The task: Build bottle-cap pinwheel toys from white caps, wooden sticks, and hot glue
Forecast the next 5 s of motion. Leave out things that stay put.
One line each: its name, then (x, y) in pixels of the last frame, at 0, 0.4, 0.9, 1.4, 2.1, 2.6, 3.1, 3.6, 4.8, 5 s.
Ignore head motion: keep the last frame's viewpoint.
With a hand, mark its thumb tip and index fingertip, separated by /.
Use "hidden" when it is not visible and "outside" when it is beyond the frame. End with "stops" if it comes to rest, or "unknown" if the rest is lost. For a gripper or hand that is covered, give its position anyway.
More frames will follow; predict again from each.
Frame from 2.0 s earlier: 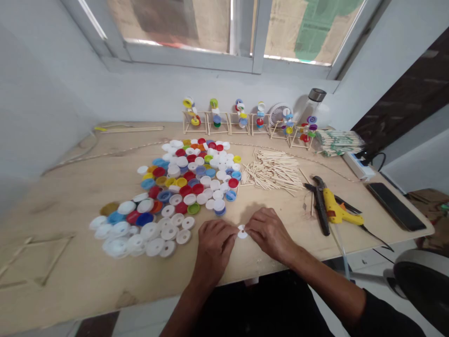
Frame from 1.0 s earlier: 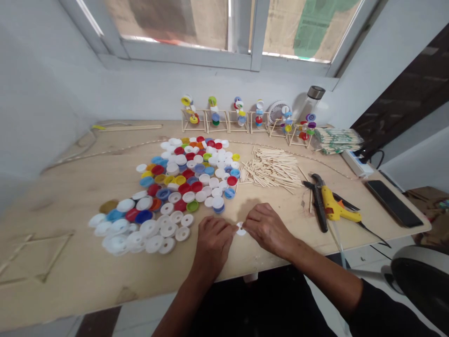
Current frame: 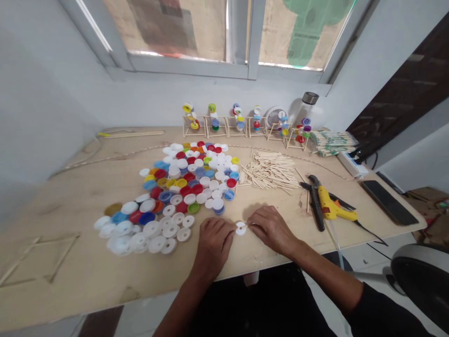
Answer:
white bottle cap with stick spokes: (241, 228) (240, 227) (241, 227) (240, 227) (244, 226) (251, 224) (250, 227) stops
left hand: (233, 231)/(238, 233) (240, 234)/(243, 223) (239, 232)/(243, 224) (239, 233)/(243, 224) (239, 233)/(243, 225) (240, 231)/(244, 229) (239, 231)/(242, 235) (237, 238)/(243, 239) (231, 241)/(236, 235) (229, 241)/(236, 235)
right hand: (249, 226)/(249, 227) (247, 226)/(247, 228) (248, 226)/(247, 229) (248, 226)/(246, 229) (254, 224)/(252, 223) (257, 224)/(256, 225) (276, 206)/(275, 207) (265, 218)/(269, 224) (273, 203)/(273, 210) (269, 194)/(264, 193)

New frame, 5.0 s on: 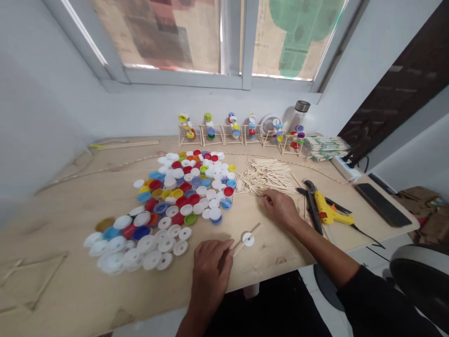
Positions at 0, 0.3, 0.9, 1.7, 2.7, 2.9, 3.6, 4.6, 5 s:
short wooden stick: hidden hidden hidden hidden hidden hidden hidden (247, 231) (237, 240)
short wooden stick: hidden hidden hidden hidden hidden hidden hidden (247, 233) (237, 242)
left hand: (228, 252)/(235, 246) (228, 253)/(234, 245) (229, 254)/(234, 246) (228, 253)/(234, 245) (229, 253)/(235, 246) (228, 253)/(235, 247) (234, 255)/(238, 252) (236, 252)/(240, 247) (242, 251)/(242, 252)
right hand: (267, 201)/(262, 200) (261, 191)/(260, 193) (256, 192)/(257, 191) (282, 184)/(281, 183) (258, 201)/(261, 196) (260, 200)/(263, 196) (260, 202)/(262, 198) (250, 242)/(257, 247) (240, 254)/(245, 257)

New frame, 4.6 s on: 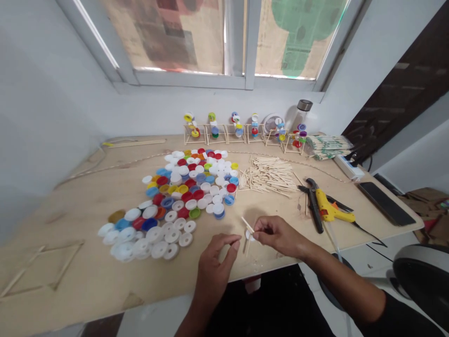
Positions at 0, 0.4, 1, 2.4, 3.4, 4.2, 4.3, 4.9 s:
yellow hot glue gun: (328, 209) (328, 209) (328, 209) (325, 206) (343, 188) (278, 232) (275, 233) (268, 240)
short wooden stick: (248, 225) (238, 233) (240, 237) stops
short wooden stick: (248, 227) (239, 234) (238, 238) stops
right hand: (251, 235)/(258, 240) (241, 245)/(246, 248) (243, 251)/(247, 255) (337, 216)/(331, 204) (336, 197)/(332, 194) (274, 245)/(277, 251) (272, 247)/(276, 253) (265, 253)/(274, 258)

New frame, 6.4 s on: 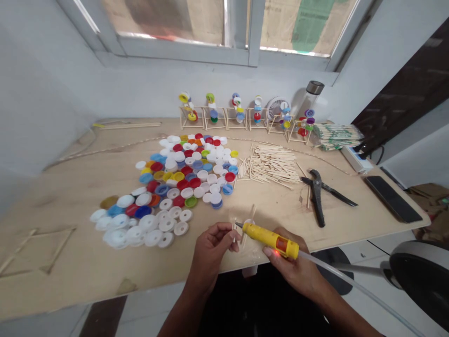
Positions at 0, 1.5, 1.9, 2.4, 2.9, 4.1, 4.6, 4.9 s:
yellow hot glue gun: (271, 240) (328, 212) (334, 202) (332, 197) (331, 200) (334, 202) stops
short wooden stick: (236, 229) (233, 224) (236, 219) (236, 219) (235, 221) (239, 222) stops
right hand: (265, 249)/(275, 255) (318, 218)/(311, 219) (328, 207)/(327, 203) (338, 203)/(333, 196) (340, 214)/(340, 200) (253, 233)/(249, 214) (254, 230)/(246, 212) (254, 228)/(246, 212)

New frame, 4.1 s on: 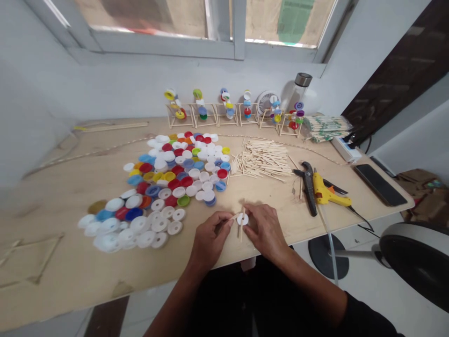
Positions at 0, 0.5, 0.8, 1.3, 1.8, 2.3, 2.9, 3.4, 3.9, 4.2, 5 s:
left hand: (232, 222)/(234, 221) (232, 225)/(234, 223) (230, 223)/(231, 223) (230, 224)/(231, 225) (230, 223)/(231, 224) (230, 222)/(232, 224) (230, 222)/(232, 224) (232, 221)/(233, 224) (232, 221)/(233, 225) (232, 221)/(233, 225) (235, 236)/(242, 231)

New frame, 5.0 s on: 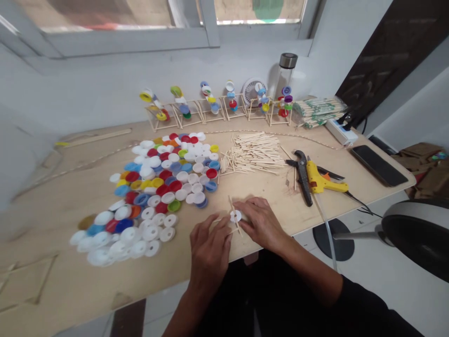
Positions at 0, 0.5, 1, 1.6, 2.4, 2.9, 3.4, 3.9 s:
yellow hot glue gun: (319, 181) (319, 181) (319, 181) (319, 181) (317, 178) (300, 195) (268, 226) (261, 235)
left hand: (227, 237)/(234, 230) (230, 237)/(238, 233) (227, 237)/(234, 233) (223, 242)/(223, 236) (221, 238)/(225, 230) (220, 237)/(225, 228) (220, 238)/(225, 230) (219, 239)/(225, 232)
right hand: (240, 222)/(231, 208) (240, 222)/(231, 207) (240, 221)/(231, 207) (269, 210)/(264, 196) (326, 186)/(321, 176) unknown

